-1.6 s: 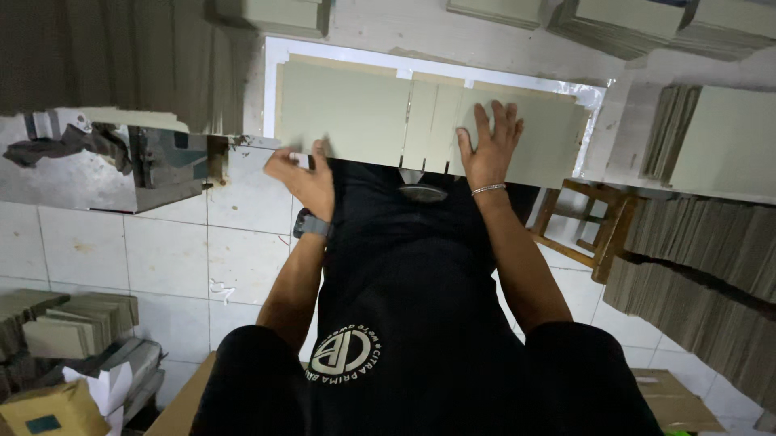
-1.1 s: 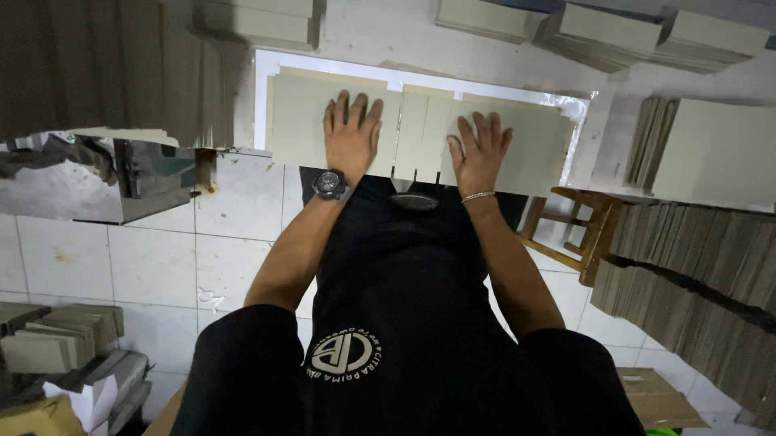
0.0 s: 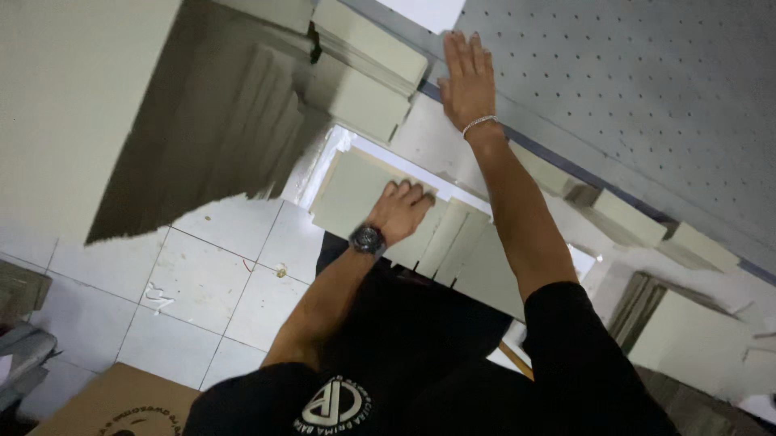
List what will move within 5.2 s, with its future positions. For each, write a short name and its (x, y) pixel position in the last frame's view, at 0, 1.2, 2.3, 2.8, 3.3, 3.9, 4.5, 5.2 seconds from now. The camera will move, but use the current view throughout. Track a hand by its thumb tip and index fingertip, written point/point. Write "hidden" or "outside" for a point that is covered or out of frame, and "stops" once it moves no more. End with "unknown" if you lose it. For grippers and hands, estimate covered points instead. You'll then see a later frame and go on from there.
red cover sheet with white back: (424, 12) outside (541, 26) (611, 249) (601, 237) (460, 269) (451, 254) (443, 248)
left hand: (425, 208)/(433, 199) (428, 208)/(427, 204) (432, 199)/(431, 171) (494, 161)/(535, 136) (448, 167)/(458, 146) (349, 178)/(331, 168) (347, 168)/(327, 159) (333, 164)/(321, 160)
right hand: (442, 78)/(450, 37) (431, 74)/(434, 28) (538, 115)/(529, 95) outside outside (600, 334)/(603, 311) (591, 323)/(591, 300) (576, 308)/(579, 292)

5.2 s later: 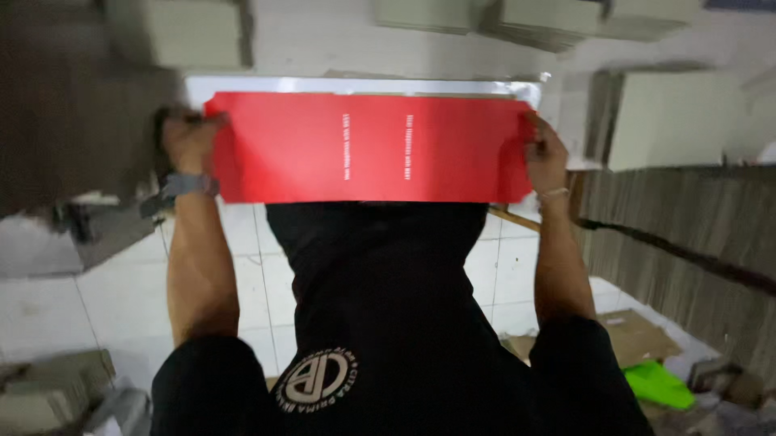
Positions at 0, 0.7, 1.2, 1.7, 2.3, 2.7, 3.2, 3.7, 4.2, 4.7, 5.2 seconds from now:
red cover sheet with white back: (376, 148) (376, 141) (376, 141) (377, 138) (376, 137) (374, 136) (376, 137) (376, 137) (376, 137) (376, 139) (374, 114)
left hand: (220, 119)/(210, 122) (224, 114)/(201, 114) (208, 108)/(190, 115) (264, 110)/(234, 84) (294, 115)/(270, 76) (295, 113)/(269, 74) (299, 111)/(272, 73) (300, 111)/(274, 74) (299, 178)/(277, 131) (249, 182)/(261, 155) (215, 125)/(207, 119)
right hand: (535, 137)/(530, 118) (521, 134)/(520, 107) (521, 127)/(520, 103) (470, 114)/(496, 92) (430, 125)/(459, 90) (424, 124)/(458, 95) (337, 122)/(361, 81) (341, 143)/(362, 100) (426, 184)/(455, 133) (493, 167)/(485, 152) (549, 122)/(547, 116)

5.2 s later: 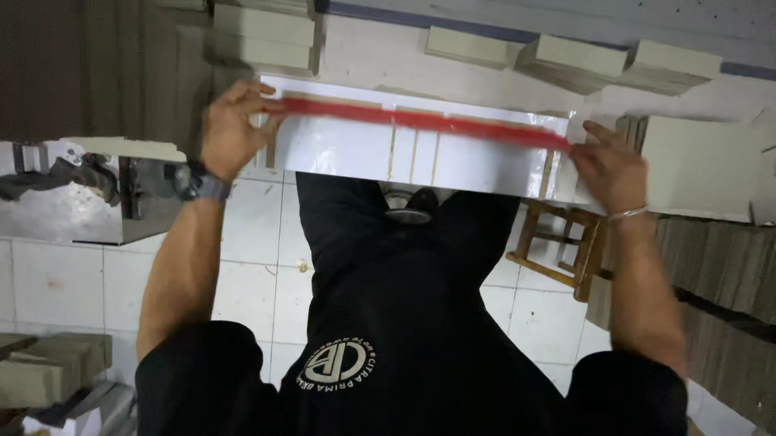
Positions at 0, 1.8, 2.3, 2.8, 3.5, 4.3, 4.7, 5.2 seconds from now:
red cover sheet with white back: (420, 121) outside outside outside stops
large grey cardboard panel: hidden (560, 38) outside outside stops
right hand: (575, 156)/(573, 150) outside/(662, 2) outside outside (468, 43)/(474, 19) (421, 159)/(421, 149) (433, 160)/(446, 163) (422, 162)/(448, 139)

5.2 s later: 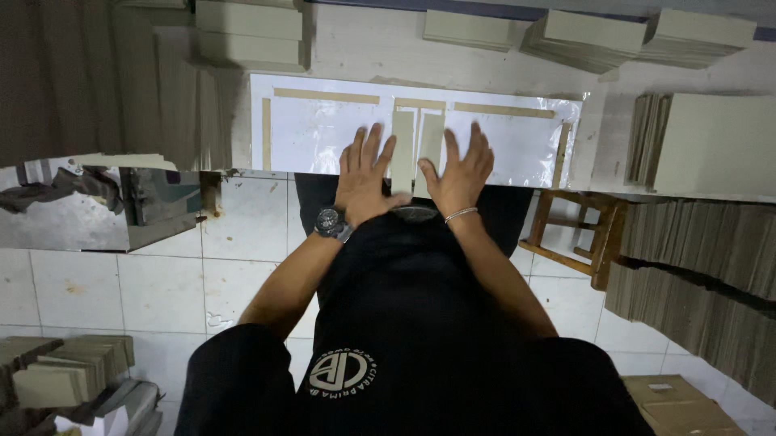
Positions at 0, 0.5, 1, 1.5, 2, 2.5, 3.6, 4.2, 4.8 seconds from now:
large grey cardboard panel: hidden hidden hidden hidden (744, 142) (739, 159) (736, 196) (761, 210) (529, 170)
large grey cardboard panel: hidden hidden hidden hidden hidden hidden (738, 112) (753, 114) (339, 108)
left hand: (410, 189)/(395, 134) (404, 199)/(410, 139) (399, 193)/(411, 136) (466, 172)/(469, 118) (647, 161)/(678, 153) (643, 181)/(692, 176) (679, 124)/(683, 76) (691, 89)/(688, 85) (357, 188)/(346, 167)
right hand: (421, 157)/(447, 132) (417, 164)/(424, 132) (417, 153)/(421, 124) (486, 147)/(517, 118) (683, 212)/(735, 187) (723, 194)/(753, 180) (710, 237)/(734, 200) (709, 231)/(755, 222) (538, 197)/(530, 209)

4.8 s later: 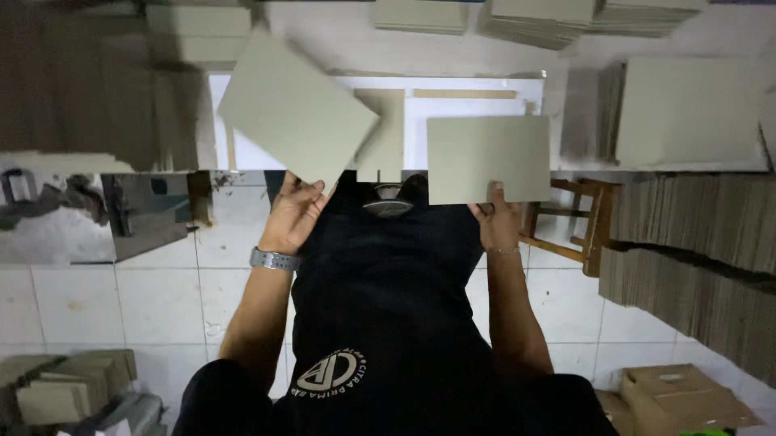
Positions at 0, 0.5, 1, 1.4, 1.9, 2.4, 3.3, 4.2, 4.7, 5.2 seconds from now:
red cover sheet with white back: outside outside outside outside outside outside outside outside (473, 30) (352, 136)
large grey cardboard panel: (489, 159) (463, 139) (460, 137) (444, 140) (444, 140) (444, 140) (444, 140) (444, 140) (444, 140) hidden
large grey cardboard panel: (297, 111) (285, 144) (292, 147) (292, 142) (288, 144) (277, 146) (277, 146) (277, 146) (277, 146) hidden
left hand: (319, 188)/(307, 169) (337, 186)/(325, 176) (323, 171)/(329, 182) (319, 169)/(326, 184) (320, 166)/(329, 184) (307, 123)/(302, 121) (310, 106)/(308, 111) (355, 13)/outside (315, 34)/outside (236, 107)/(218, 104)
right hand: (500, 185)/(493, 198) (466, 163)/(467, 176) (477, 172)/(467, 188) (345, 154)/(357, 130) (327, 150)/(333, 114) outside outside outside outside (606, 114)/(614, 100)

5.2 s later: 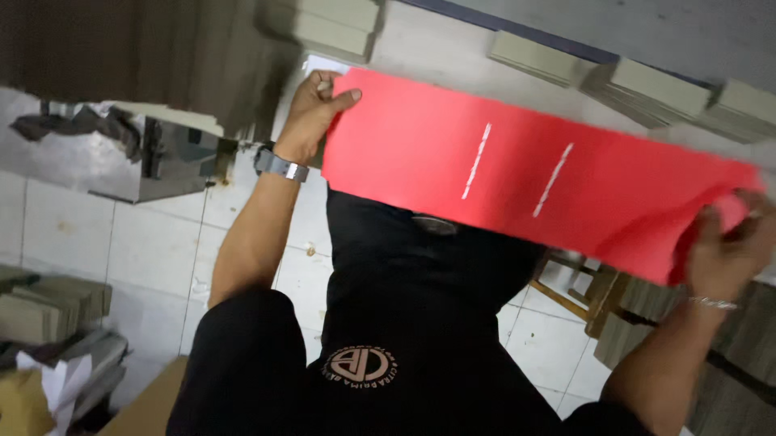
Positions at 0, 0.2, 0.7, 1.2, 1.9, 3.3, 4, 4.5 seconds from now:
red cover sheet with white back: (515, 171) (474, 181) (460, 172) (460, 171) (459, 167) stops
left hand: (358, 92)/(339, 83) (337, 106)/(317, 101) (335, 100)/(313, 94) (333, 99)/(315, 93) (330, 97)/(308, 91) (393, 122)/(380, 82) stops
right hand: (720, 205)/(732, 194) (647, 215)/(653, 198) (619, 206)/(627, 189) (615, 206)/(622, 189) (599, 195)/(609, 176) (415, 143)/(442, 110) (432, 146)/(468, 117) (425, 145)/(459, 115)

